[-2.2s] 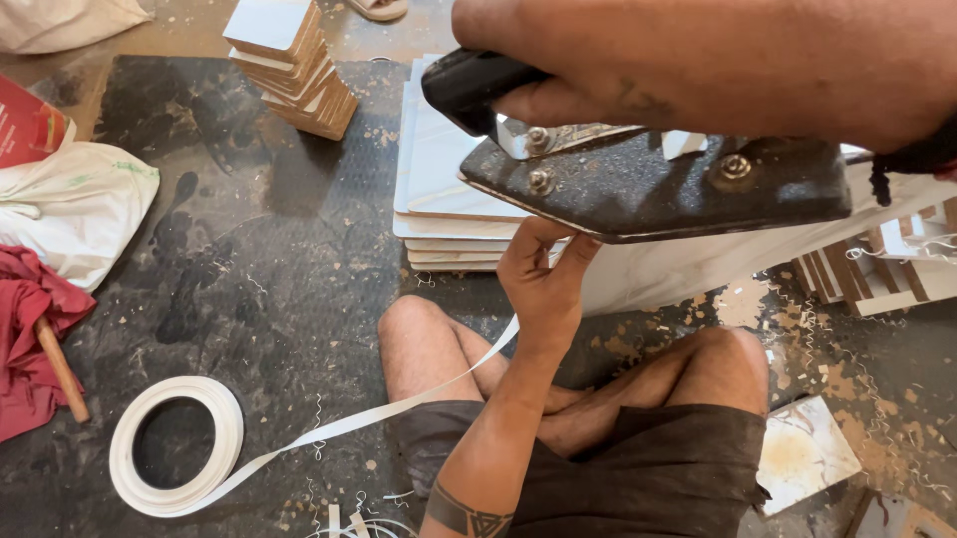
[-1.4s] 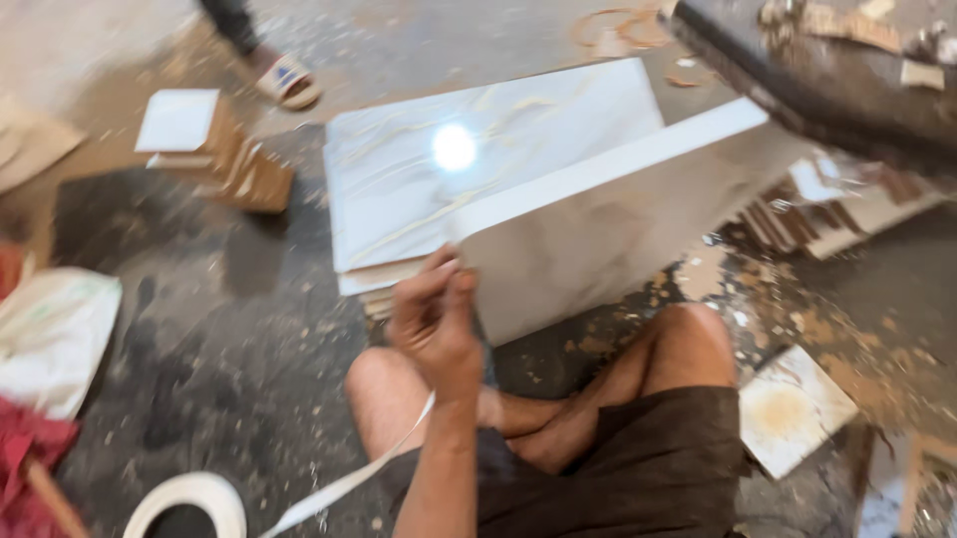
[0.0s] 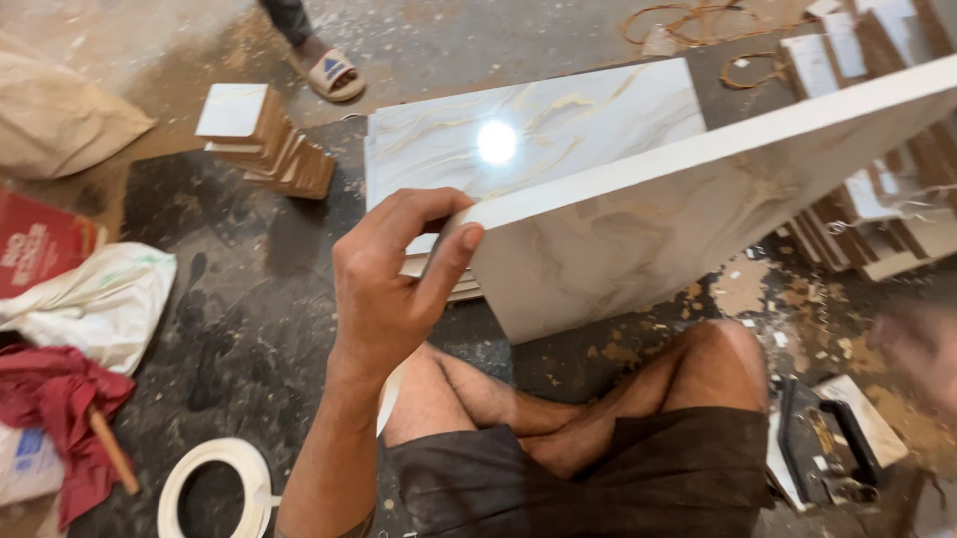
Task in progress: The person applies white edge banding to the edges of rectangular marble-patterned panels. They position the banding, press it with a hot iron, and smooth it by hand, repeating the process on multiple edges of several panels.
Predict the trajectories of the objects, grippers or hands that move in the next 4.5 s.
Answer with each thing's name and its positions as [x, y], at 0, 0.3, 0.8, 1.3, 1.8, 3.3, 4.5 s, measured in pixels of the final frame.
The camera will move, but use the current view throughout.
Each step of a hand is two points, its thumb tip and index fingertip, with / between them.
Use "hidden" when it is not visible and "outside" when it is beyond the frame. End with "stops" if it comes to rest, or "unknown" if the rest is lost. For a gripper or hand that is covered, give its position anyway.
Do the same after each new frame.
marble-patterned panel: [658, 239] [665, 231] [662, 248] [636, 270] [670, 213] [654, 245] [630, 259]
white edge banding strip: [389, 400] [413, 392] [347, 462] [332, 474] [443, 352] [415, 346] [415, 346]
left hand: [479, 220]/[462, 201] [468, 239]/[464, 202] [498, 263]/[495, 241] [484, 251]/[485, 215] [634, 170]/[543, 53] [665, 215]/[624, 86] [535, 137]/[572, 96]
right hand: [854, 329]/[858, 313] [829, 118]/[806, 97] [475, 184]/[454, 89] [410, 186]/[357, 125] [786, 177]/[804, 143] [728, 232]/[778, 169] [774, 220]/[782, 226]

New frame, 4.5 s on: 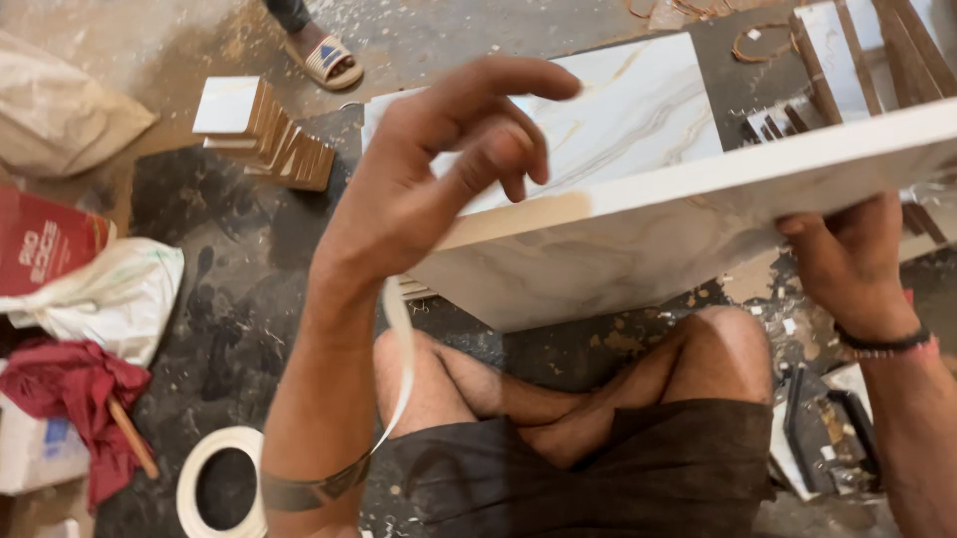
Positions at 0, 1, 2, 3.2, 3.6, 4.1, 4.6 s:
marble-patterned panel: [628, 247] [629, 236] [633, 240] [623, 243] [611, 263] [603, 280] [645, 246]
white edge banding strip: [404, 351] [441, 347] [461, 340] [466, 351] [465, 369] [465, 295] [456, 290]
left hand: [495, 141]/[545, 91] [469, 250]/[428, 179] [496, 252]/[460, 191] [496, 274]/[484, 250] [510, 275]/[495, 247] [519, 309]/[513, 293] [486, 305]/[480, 285]
right hand: [776, 203]/[785, 209] outside outside outside [550, 218]/[534, 70] [497, 272]/[435, 161] [648, 240]/[654, 185]

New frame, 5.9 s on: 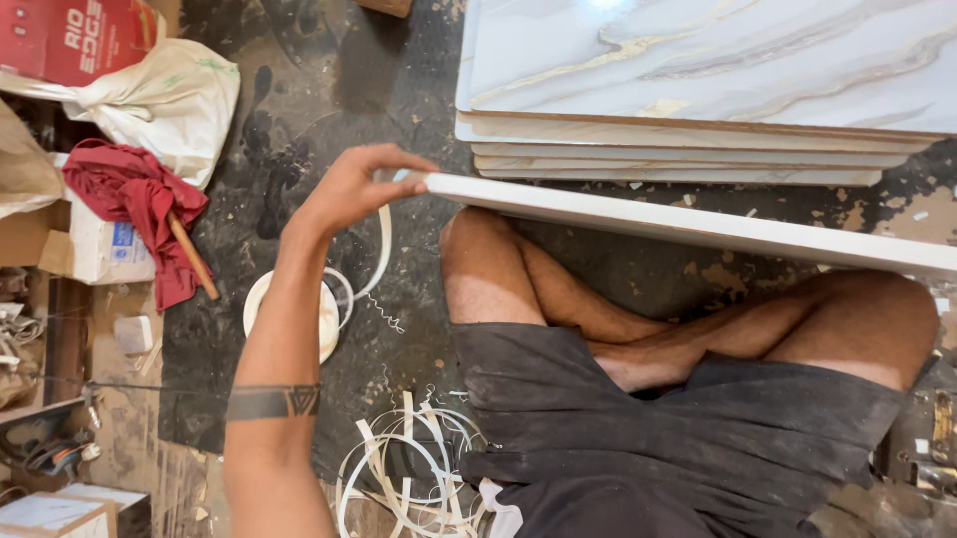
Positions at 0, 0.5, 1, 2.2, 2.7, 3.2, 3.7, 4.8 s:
black metal clothes iron: [924, 441] [924, 441] [924, 441] outside outside outside [896, 240] outside
marble-patterned panel: [695, 232] [693, 231] [691, 231] [702, 228] [689, 227] [664, 224] [714, 224] [697, 231]
white edge banding strip: [386, 232] [417, 199] [432, 231] [486, 228] [490, 227] [466, 224] [462, 221] [481, 227]
left hand: [423, 192]/[430, 170] [566, 176]/[574, 151] [866, 280]/[883, 273] [883, 265]/[879, 240] [892, 267]/[886, 244] [854, 256]/[842, 230] [741, 238]/[730, 212] [717, 241]/[703, 220]

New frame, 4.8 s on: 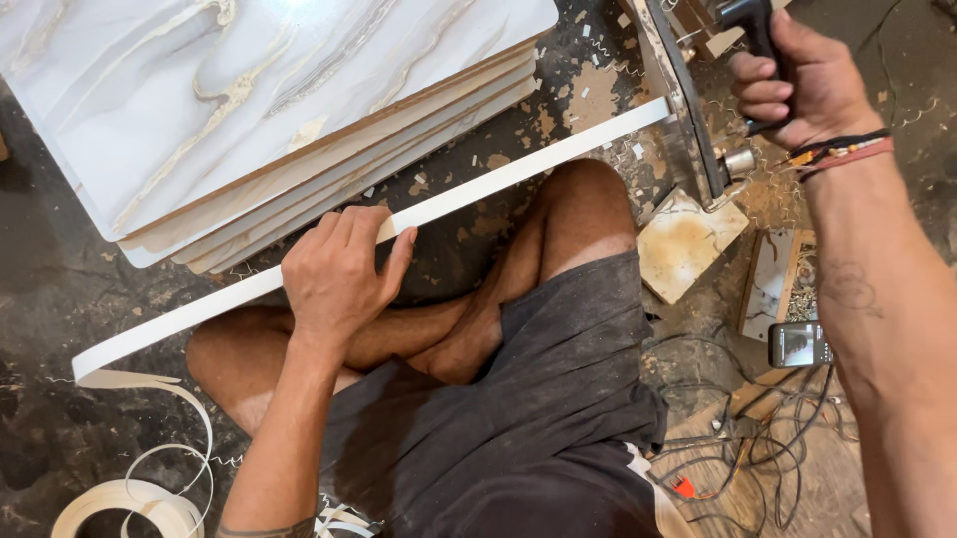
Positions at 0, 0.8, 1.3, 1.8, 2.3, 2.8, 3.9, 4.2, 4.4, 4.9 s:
black metal clothes iron: [700, 97] [616, 134] [408, 218] [389, 226] [589, 146] [693, 81] [669, 195] [662, 230] stops
marble-patterned panel: [386, 229] [388, 228] [382, 223] [379, 226] [383, 230] [375, 224] [367, 226] [369, 215] [379, 211] [371, 219]
white edge banding strip: [138, 381] [123, 384] [116, 388] [113, 389] [114, 386] [124, 377] [118, 378] [101, 377] stops
left hand: [408, 227]/[383, 217] [411, 225]/[381, 219] [412, 225]/[387, 205] [401, 232]/[382, 213] [392, 235]/[372, 223] [380, 228]/[361, 214] [371, 233]/[349, 217] [380, 220]/[352, 206] [385, 217]/[358, 204] [381, 222]/[349, 210]
right hand: [779, 1]/[754, 25] [667, 53]/[673, 59] [457, 114]/[461, 72] [436, 133]/[441, 85] [621, 56]/[624, 49] [742, 1]/[719, 16] [626, 10]/[548, 55] [565, 39]/[553, 56] [378, 128]/[385, 97] [558, 42]/[548, 48]

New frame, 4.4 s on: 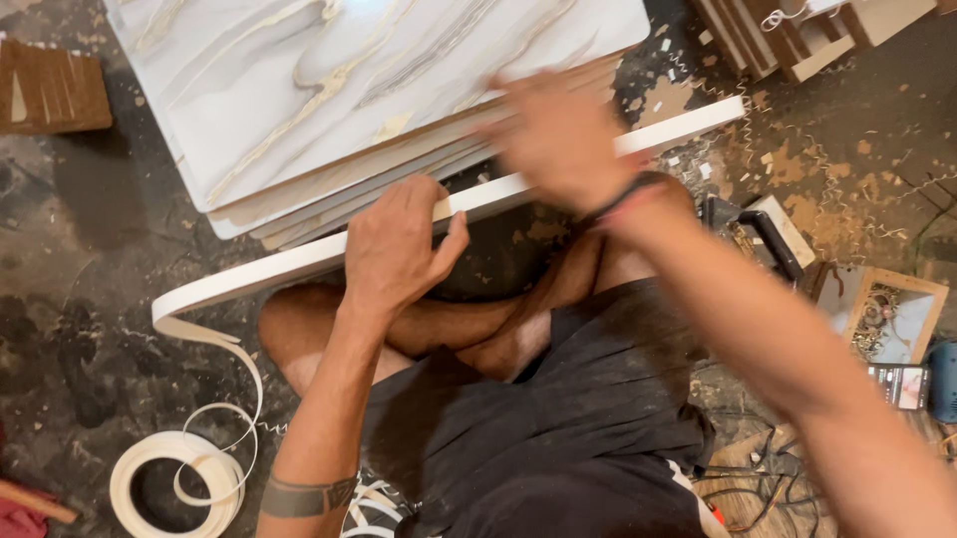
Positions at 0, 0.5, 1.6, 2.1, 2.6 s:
right hand: [467, 127]/[473, 98] [649, 57]/[632, 61] [594, 62]/[623, 80] [405, 145]/[436, 128] outside/[707, 18]

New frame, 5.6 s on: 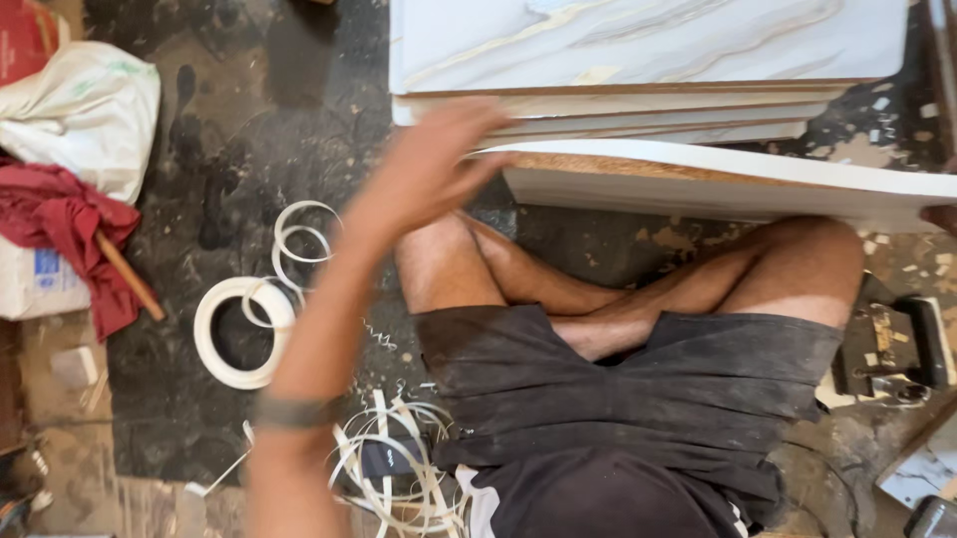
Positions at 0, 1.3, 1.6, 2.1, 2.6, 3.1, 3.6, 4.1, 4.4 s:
black metal clothes iron: [885, 351] [876, 351] outside outside outside [827, 160] [937, 151] [948, 162] [737, 166]
marble-patterned panel: hidden [815, 182] [805, 181] [768, 162] [770, 175] [722, 189] [760, 186] [762, 187] [648, 197]
white edge banding strip: [501, 149] [448, 165] [449, 168] [434, 177] [428, 192] [417, 202] [419, 202] [417, 204] [407, 209]
left hand: [493, 162]/[491, 119] [638, 173]/[640, 142] [639, 173]/[629, 150] [645, 154]/[629, 140] [652, 181]/[636, 166] [654, 194]/[636, 175] [640, 198]/[635, 171] [644, 200]/[635, 176] [614, 205]/[607, 178]

